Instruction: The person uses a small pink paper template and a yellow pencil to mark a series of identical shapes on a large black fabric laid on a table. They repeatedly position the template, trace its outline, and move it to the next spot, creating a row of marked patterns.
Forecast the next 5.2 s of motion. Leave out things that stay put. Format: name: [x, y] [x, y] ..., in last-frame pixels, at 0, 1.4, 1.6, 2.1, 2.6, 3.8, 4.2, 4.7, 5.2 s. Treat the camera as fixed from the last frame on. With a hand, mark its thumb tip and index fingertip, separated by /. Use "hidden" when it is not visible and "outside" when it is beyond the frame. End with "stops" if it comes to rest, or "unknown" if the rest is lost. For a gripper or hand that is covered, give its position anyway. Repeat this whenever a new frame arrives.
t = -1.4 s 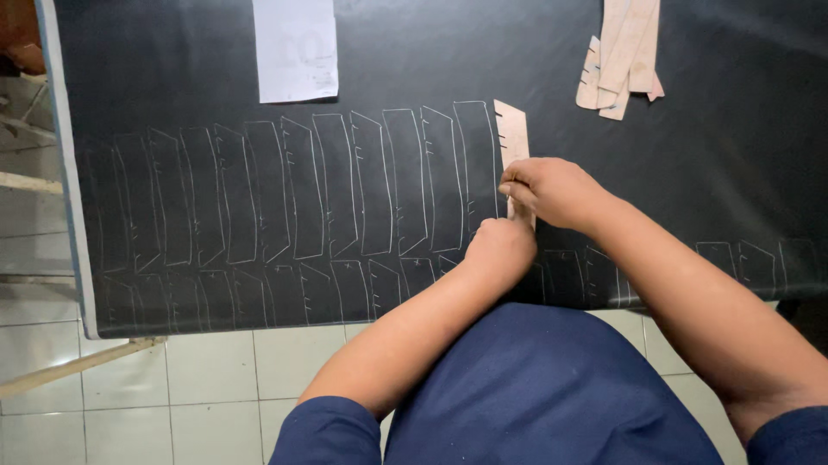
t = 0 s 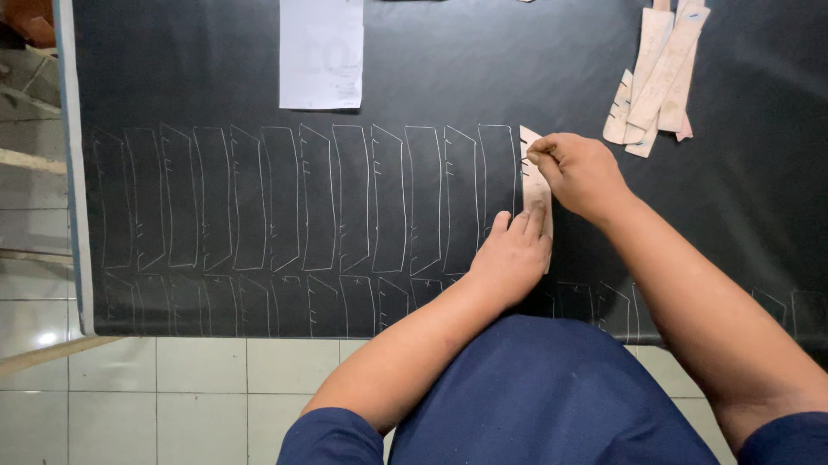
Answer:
pink notched paper template: [536, 194] [539, 199] [541, 203] [543, 208] [543, 210] [584, 194] [591, 218] [594, 209] [595, 209]
yellow pencil: [533, 155] [562, 157] [565, 219] [567, 285] [538, 288] hidden hidden [626, 253] [628, 259]
left hand: [541, 254]/[541, 231] [531, 252]/[543, 226] [530, 256]/[545, 229] [528, 257]/[542, 239] [523, 238]/[543, 235] [560, 244]/[557, 233] [574, 237]/[582, 189] [579, 270]/[579, 210] [579, 269]/[581, 210]
right hand: [534, 154]/[536, 150] [563, 156]/[565, 152] [570, 225]/[570, 217] [571, 292]/[568, 284] [542, 296]/[537, 288] [599, 255]/[579, 249] [610, 258]/[601, 255] [603, 252]/[609, 237] [608, 271]/[609, 235]

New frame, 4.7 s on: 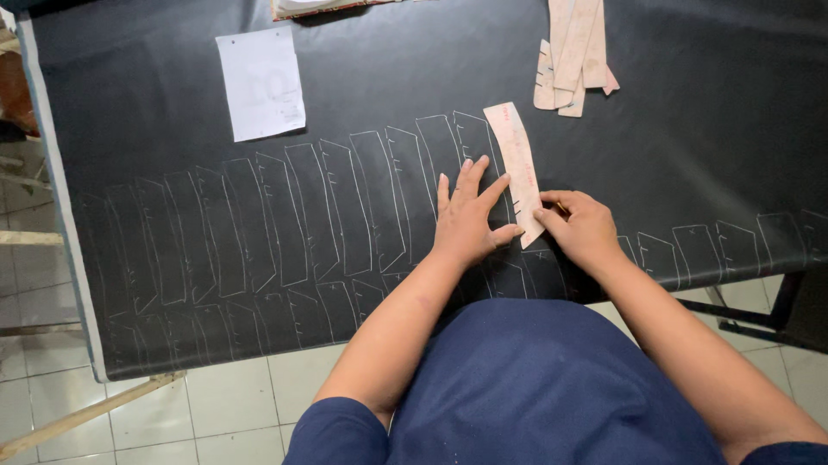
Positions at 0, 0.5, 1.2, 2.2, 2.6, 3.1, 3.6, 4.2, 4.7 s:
yellow pencil: [560, 208] [563, 213] [562, 214] hidden hidden [569, 191] [554, 156] [511, 183] [486, 93]
left hand: [518, 232]/[505, 176] [519, 232]/[508, 176] [519, 230]/[510, 174] [519, 229]/[530, 199] [524, 232]/[526, 217] [530, 227]/[533, 215] [559, 215]/[536, 190] [537, 226]/[531, 217] [532, 222]/[531, 208]
right hand: [538, 212]/[544, 196] [547, 229]/[542, 195] [547, 228]/[543, 196] [546, 227]/[542, 195] [557, 172]/[553, 173] [550, 178]/[560, 160] [551, 162]/[546, 151] [509, 185]/[511, 178] [483, 99]/[486, 95]

